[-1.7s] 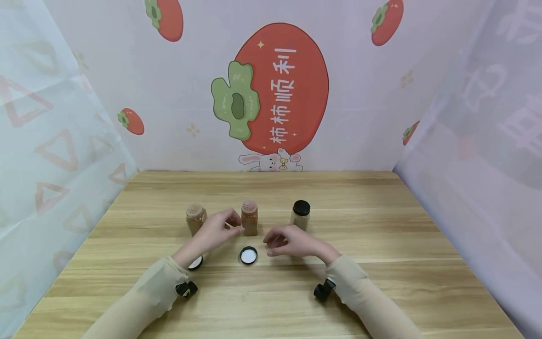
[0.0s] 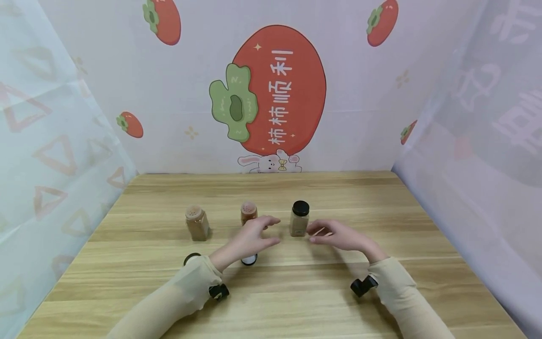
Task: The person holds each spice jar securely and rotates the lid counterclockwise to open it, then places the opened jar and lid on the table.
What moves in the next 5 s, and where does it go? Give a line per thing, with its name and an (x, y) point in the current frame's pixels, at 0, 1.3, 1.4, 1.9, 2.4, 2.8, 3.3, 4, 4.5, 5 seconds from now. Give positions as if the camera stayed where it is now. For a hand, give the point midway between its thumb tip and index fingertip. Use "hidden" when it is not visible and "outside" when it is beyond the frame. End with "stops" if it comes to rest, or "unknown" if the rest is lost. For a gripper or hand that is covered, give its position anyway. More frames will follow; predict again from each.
left hand: (280, 231) (294, 217) stops
right hand: (309, 238) (308, 209) (306, 208) (302, 210) stops

